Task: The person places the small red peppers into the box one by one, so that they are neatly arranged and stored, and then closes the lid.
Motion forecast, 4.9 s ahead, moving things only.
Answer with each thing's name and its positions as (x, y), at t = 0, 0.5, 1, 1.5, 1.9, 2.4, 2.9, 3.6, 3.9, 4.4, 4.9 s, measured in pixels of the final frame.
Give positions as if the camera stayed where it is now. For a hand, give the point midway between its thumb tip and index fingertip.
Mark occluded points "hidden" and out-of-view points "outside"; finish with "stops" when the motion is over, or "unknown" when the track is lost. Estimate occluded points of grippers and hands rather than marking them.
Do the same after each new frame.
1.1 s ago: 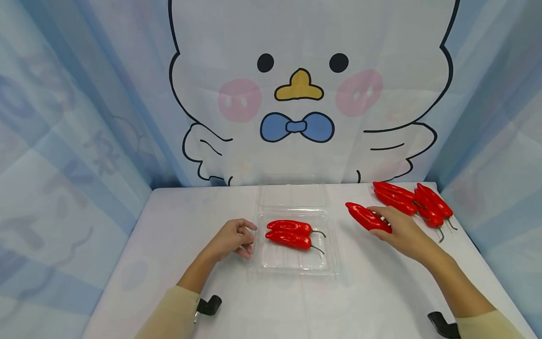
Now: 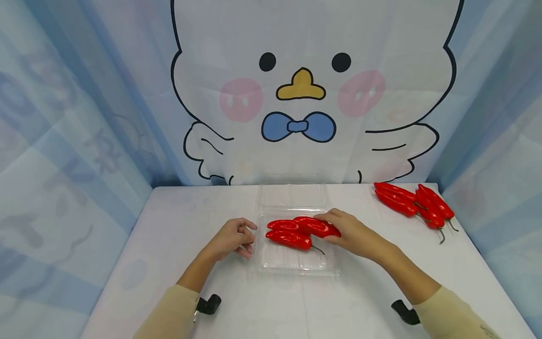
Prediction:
small red pepper: (317, 227) (299, 238) (291, 245) (288, 247) (287, 249) stops
right hand: (319, 230) (303, 240) (296, 247) (293, 249) (291, 251) (291, 252) (291, 252) (291, 252) (291, 252) (295, 249) (309, 238)

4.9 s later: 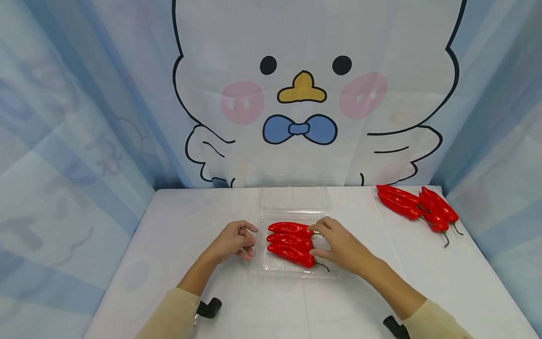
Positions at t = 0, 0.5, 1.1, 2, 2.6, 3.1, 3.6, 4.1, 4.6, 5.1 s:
right hand: (310, 241) (344, 223) (380, 211) (401, 204) (401, 205) (401, 205) (400, 207) stops

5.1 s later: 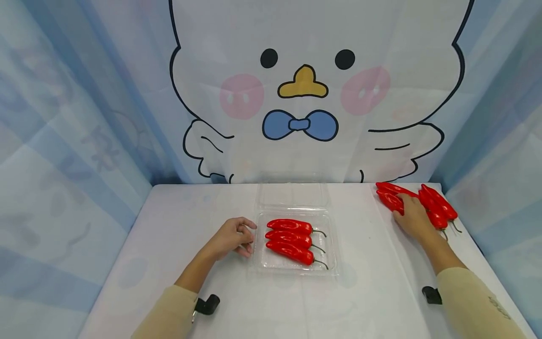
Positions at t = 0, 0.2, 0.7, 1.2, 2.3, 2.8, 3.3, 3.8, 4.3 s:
small red pepper: (394, 203) (393, 203) (395, 204) (395, 205) (382, 209) (370, 209) (355, 212) (339, 218) (322, 226)
right hand: (396, 206) (396, 207) (397, 207) (397, 208) (383, 213) (372, 214) (359, 216) (344, 221) (326, 230)

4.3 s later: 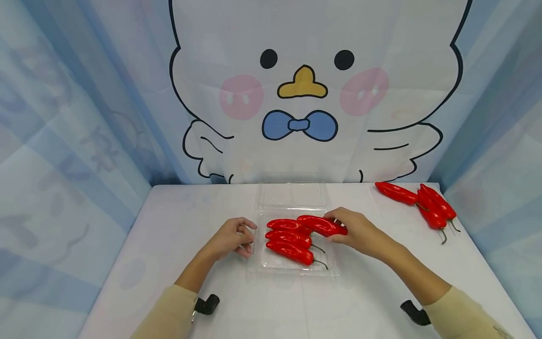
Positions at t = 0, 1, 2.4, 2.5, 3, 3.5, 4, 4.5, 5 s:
small red pepper: (322, 226) (291, 249) (281, 258) stops
right hand: (326, 230) (298, 251) (284, 259) (284, 260) (288, 257) (289, 259) (288, 260) (290, 260) (292, 257)

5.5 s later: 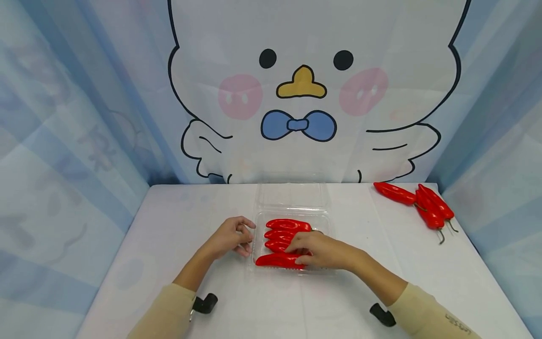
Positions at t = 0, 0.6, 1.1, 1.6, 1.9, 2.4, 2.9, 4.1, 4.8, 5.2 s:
right hand: (292, 259) (304, 249) (329, 233) (355, 218) (368, 211) (383, 199) (391, 190) (393, 191) stops

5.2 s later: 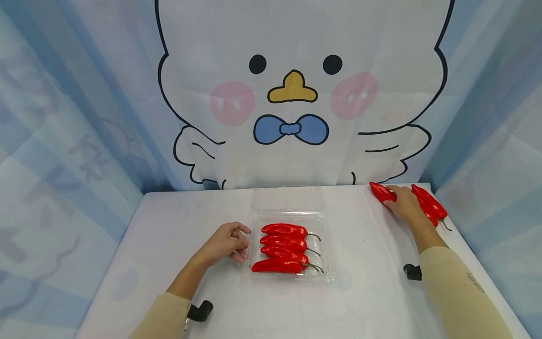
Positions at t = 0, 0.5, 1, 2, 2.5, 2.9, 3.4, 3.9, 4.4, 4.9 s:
small red pepper: (386, 196) (384, 196) (385, 196) (392, 199) (392, 203) (387, 208) (375, 207) (357, 207) (337, 210) (319, 211)
right hand: (386, 196) (386, 195) (388, 196) (394, 202) (394, 206) (389, 210) (377, 210) (361, 209) (343, 210) (324, 212)

